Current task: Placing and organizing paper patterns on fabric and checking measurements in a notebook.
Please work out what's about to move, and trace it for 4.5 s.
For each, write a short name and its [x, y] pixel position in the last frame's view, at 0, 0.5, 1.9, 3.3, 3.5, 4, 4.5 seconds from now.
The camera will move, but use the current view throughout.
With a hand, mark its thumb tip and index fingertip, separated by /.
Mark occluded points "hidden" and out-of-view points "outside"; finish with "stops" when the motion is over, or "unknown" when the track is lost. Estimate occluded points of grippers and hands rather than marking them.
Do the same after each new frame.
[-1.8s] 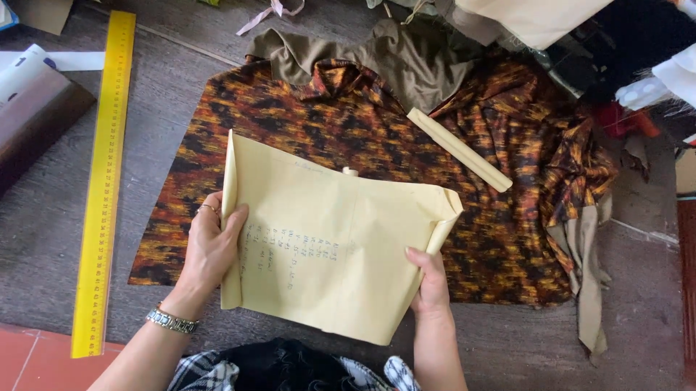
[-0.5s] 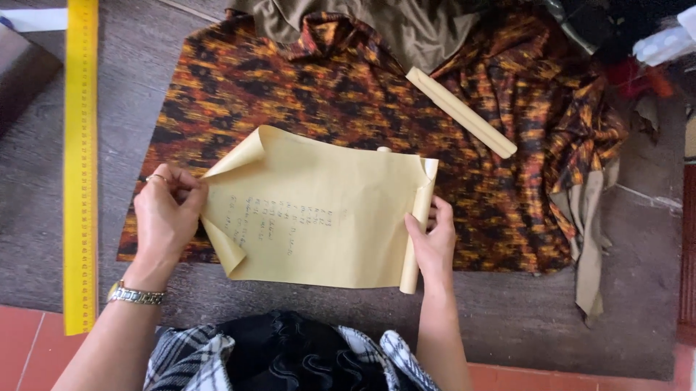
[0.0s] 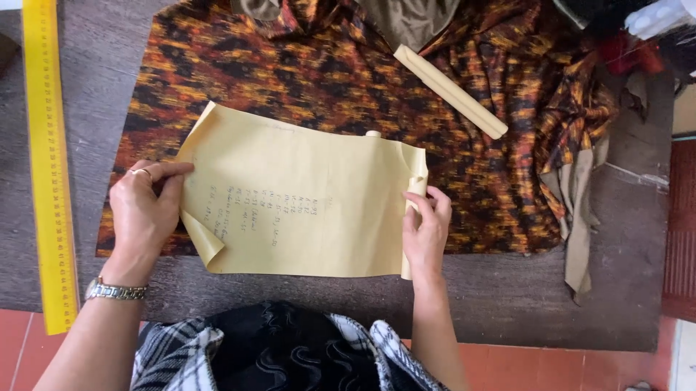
cream paper pattern with handwritten measurements and curled ends: [304, 199] [310, 198] [326, 193] [330, 173] [335, 170] [343, 165] [346, 164]
left hand: [178, 176]/[187, 167] [178, 179]/[186, 165] [212, 218]/[215, 194] [264, 249]/[245, 170] [265, 247]/[245, 170] [275, 248]/[260, 201] [275, 244]/[259, 202]
right hand: [410, 210]/[405, 197] [416, 220]/[415, 196] [350, 210]/[392, 177] [376, 164]/[382, 137] [369, 162]/[382, 134] [369, 154]/[384, 118] [360, 166]/[384, 117]

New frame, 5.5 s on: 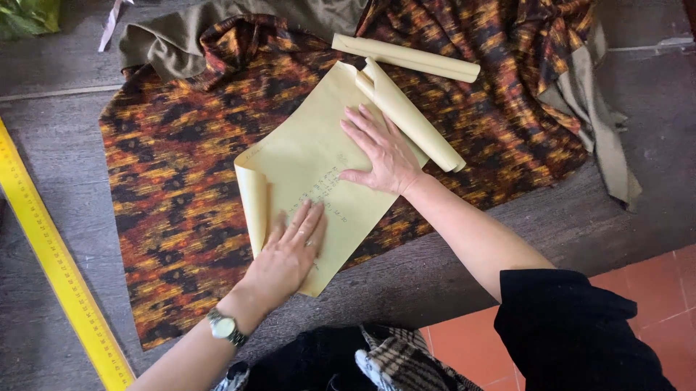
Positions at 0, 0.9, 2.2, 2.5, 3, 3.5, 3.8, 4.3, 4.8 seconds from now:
cream paper pattern with handwritten measurements and curled ends: [337, 168] [319, 181] [322, 182] [320, 188] [325, 178] [326, 175] [324, 175] [305, 158] [293, 148]
left hand: [304, 262]/[325, 220] [290, 294]/[265, 203] [277, 297]/[256, 204] [285, 293]/[263, 203] [298, 290]/[268, 201] [299, 287]/[268, 198] [297, 281]/[268, 198] [314, 275]/[292, 229] [294, 261]/[299, 257]
right hand: [335, 178]/[340, 121] [335, 177]/[338, 125] [342, 172]/[336, 129] [339, 172]/[338, 128] [341, 171]/[342, 123] [365, 137]/[358, 123] [395, 124]/[404, 79] [351, 64]/[321, 47] [316, 72]/[308, 42]

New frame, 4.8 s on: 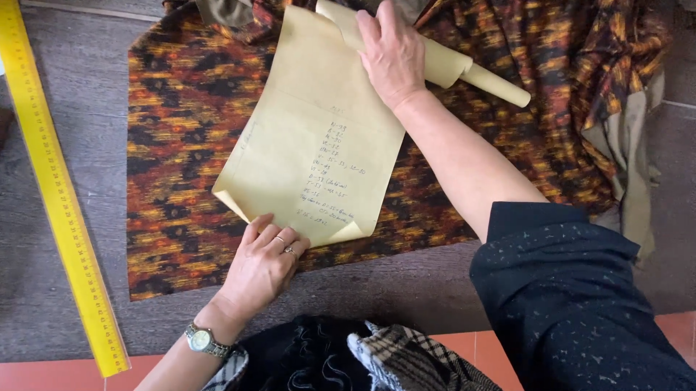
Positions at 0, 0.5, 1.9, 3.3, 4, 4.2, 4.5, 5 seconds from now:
cream paper pattern with handwritten measurements and curled ends: [324, 128] [326, 136] [322, 136] [318, 140] [279, 177] [288, 198] [288, 193] [296, 191]
left hand: [300, 246]/[306, 243] [316, 243]/[284, 202] [281, 292]/[298, 242] [312, 241]/[340, 214] [181, 261]/[216, 240] [169, 264]/[209, 246] [192, 246]/[203, 251] [212, 230]/[217, 200]
right hand: [363, 53]/[365, 18] [341, 106]/[355, 66] [343, 123]/[357, 65] [381, 74]/[366, 32] [377, 149]/[380, 124] [384, 174]/[399, 151] [388, 171]/[417, 140] [399, 161]/[418, 139]

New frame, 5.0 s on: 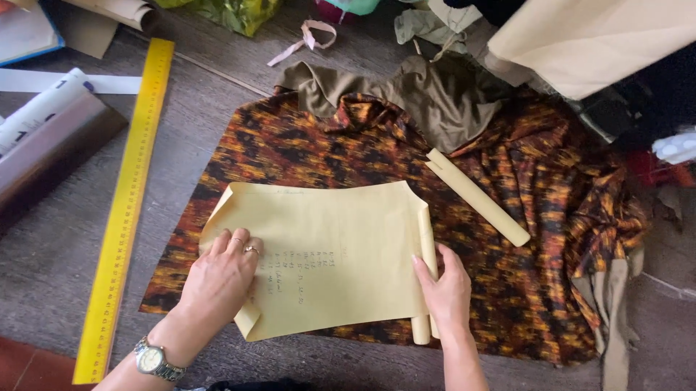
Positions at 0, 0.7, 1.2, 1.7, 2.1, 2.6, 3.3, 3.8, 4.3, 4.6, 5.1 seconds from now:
cream paper pattern with handwritten measurements and curled ends: [324, 257] [321, 256] [342, 261] [370, 262] [385, 265] [391, 266] [396, 268] [398, 267] [401, 268] stops
left hand: [241, 269]/[255, 244] [285, 269]/[299, 243] [319, 280]/[338, 237] [372, 286]/[380, 248] [356, 277]/[426, 269] [359, 274]/[426, 266] [362, 273]/[427, 264] [363, 275]/[424, 268] stops
right hand: [417, 259]/[435, 245] [424, 262]/[428, 245] [438, 283]/[438, 250] [433, 281]/[452, 250] [444, 287]/[466, 256] [460, 290]/[480, 255] [471, 299]/[483, 263] [482, 293]/[496, 271] [493, 305]/[502, 283] [496, 301]/[504, 286] [491, 299]/[500, 287]

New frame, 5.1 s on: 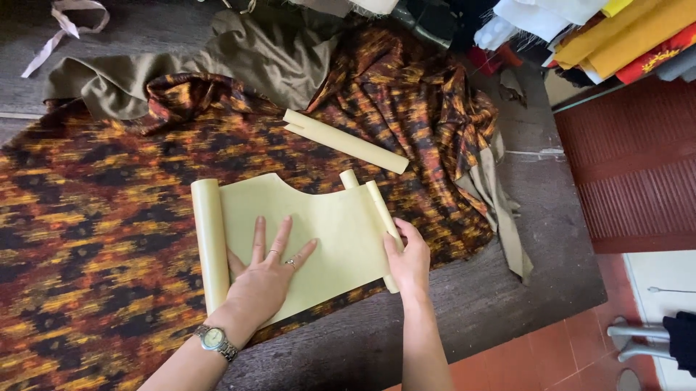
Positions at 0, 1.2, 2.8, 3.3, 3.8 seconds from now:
cream paper pattern with handwritten measurements and curled ends: [296, 244] [295, 243] [247, 231] [127, 306] [117, 274]
left hand: [251, 274]/[316, 241] [251, 273]/[316, 240] [247, 278]/[255, 247] [118, 361]/[106, 306] outside/[78, 346]
right hand: [388, 235]/[394, 220] [400, 215]/[406, 200] unknown

